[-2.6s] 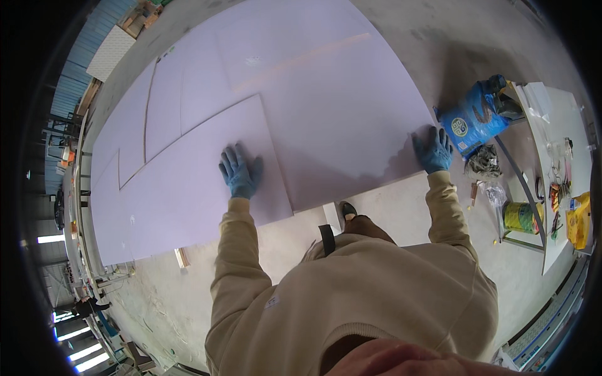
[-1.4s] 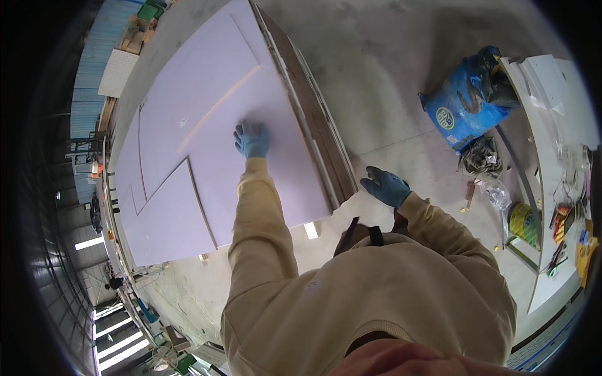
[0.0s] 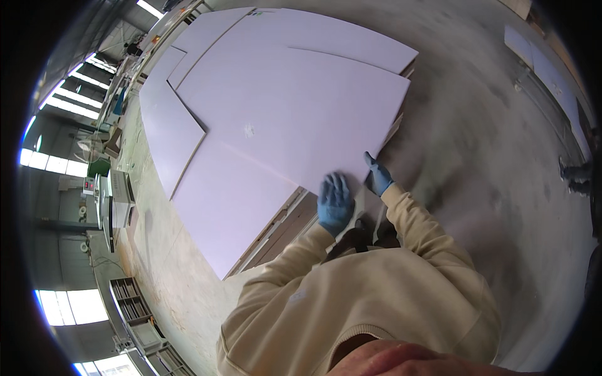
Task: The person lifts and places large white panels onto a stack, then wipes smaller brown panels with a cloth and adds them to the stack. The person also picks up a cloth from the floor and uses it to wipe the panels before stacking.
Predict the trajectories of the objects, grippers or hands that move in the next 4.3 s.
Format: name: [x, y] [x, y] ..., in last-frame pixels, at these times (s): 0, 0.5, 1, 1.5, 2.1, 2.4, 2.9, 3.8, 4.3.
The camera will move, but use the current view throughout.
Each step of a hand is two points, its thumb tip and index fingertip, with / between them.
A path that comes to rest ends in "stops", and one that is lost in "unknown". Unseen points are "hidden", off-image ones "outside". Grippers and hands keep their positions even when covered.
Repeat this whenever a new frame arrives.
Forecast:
small white panel with label: [315, 118] [346, 126] [377, 132] [383, 135] [425, 125] [462, 136] [454, 147] [426, 150] [430, 155]
large white panel with label: [226, 164] [226, 164] [226, 164] [226, 164] [226, 164] [226, 164] [282, 60] [295, 39] [293, 35]
left hand: [351, 201]/[342, 177] [288, 160]/[262, 160] [305, 172]/[310, 173] [323, 170]/[331, 169] [366, 134]/[371, 136] [400, 101]/[393, 113] [409, 66]/[410, 53] [417, 59]/[414, 52] [410, 58]/[407, 51]
right hand: [368, 154]/[359, 156] [403, 159]/[399, 157] [453, 135]/[445, 139] [422, 68]/[431, 63] [492, 78]/[487, 78] [523, 119]/[527, 129] [513, 123]/[515, 134] [499, 113]/[501, 122] [500, 115]/[502, 125]

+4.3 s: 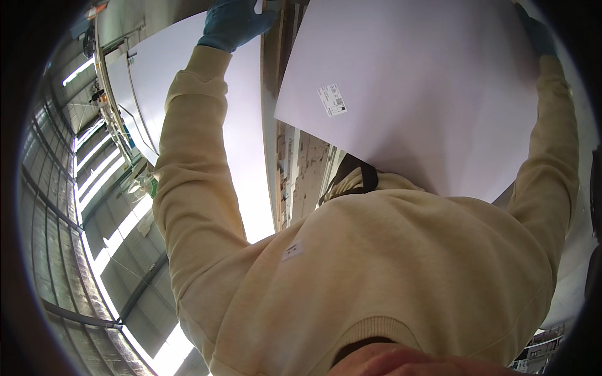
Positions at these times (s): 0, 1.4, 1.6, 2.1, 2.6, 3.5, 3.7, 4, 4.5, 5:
small white panel with label: [412, 89] [405, 58] [403, 65] [405, 58] [377, 63] [315, 4] hidden hidden hidden hidden
large white panel with label: [160, 85] [186, 91] [197, 92] [215, 100] [223, 105] stops
left hand: [275, 7]/outside outside outside [310, 5]/outside [308, 44]/[265, 23] [292, 157]/[263, 152] [293, 157]/[264, 151] [294, 155]/[262, 149] [292, 154]/[266, 148] [291, 155]/[270, 149]

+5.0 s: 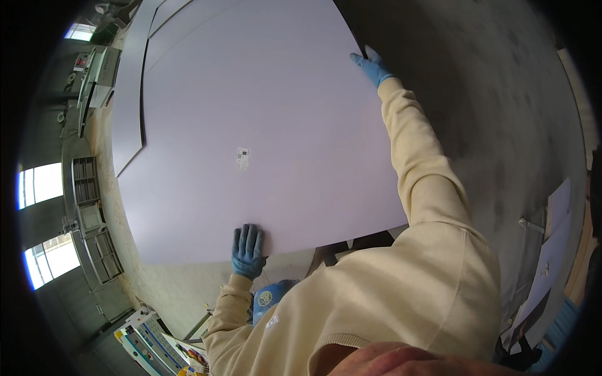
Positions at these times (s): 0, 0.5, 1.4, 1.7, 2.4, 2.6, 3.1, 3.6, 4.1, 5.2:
left hand: [269, 249]/[261, 231] [270, 252]/[263, 232] [275, 252]/[261, 228] [278, 251]/[263, 229] [296, 177]/[287, 151] [309, 165]/[296, 142] [457, 209]/[466, 182] [459, 164]/[451, 136] [454, 146]/[439, 136] [512, 291]/[517, 314]
right hand: [350, 57]/[361, 48] [350, 48]/[353, 44] [376, 137]/[396, 110] [375, 177]/[399, 153] [413, 237]/[430, 226] [446, 259]/[454, 254] [453, 244]/[453, 240] [471, 200]/[470, 200] [474, 128]/[473, 125] [417, 139]/[390, 150]

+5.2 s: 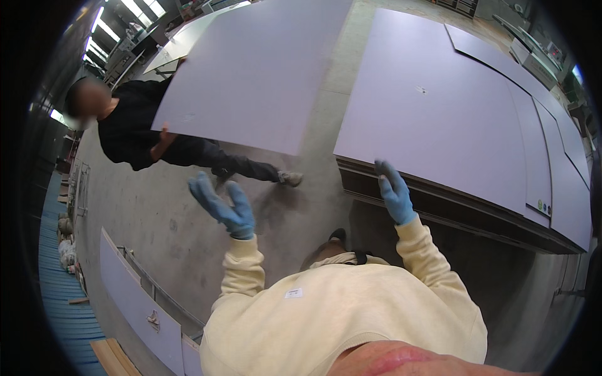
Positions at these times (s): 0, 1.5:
second small white panel with label: [254, 75] [427, 137]
left hand: [233, 184]/[209, 176] [307, 117]/[288, 130]
right hand: [385, 175]/[384, 162] [491, 199]/[486, 211]

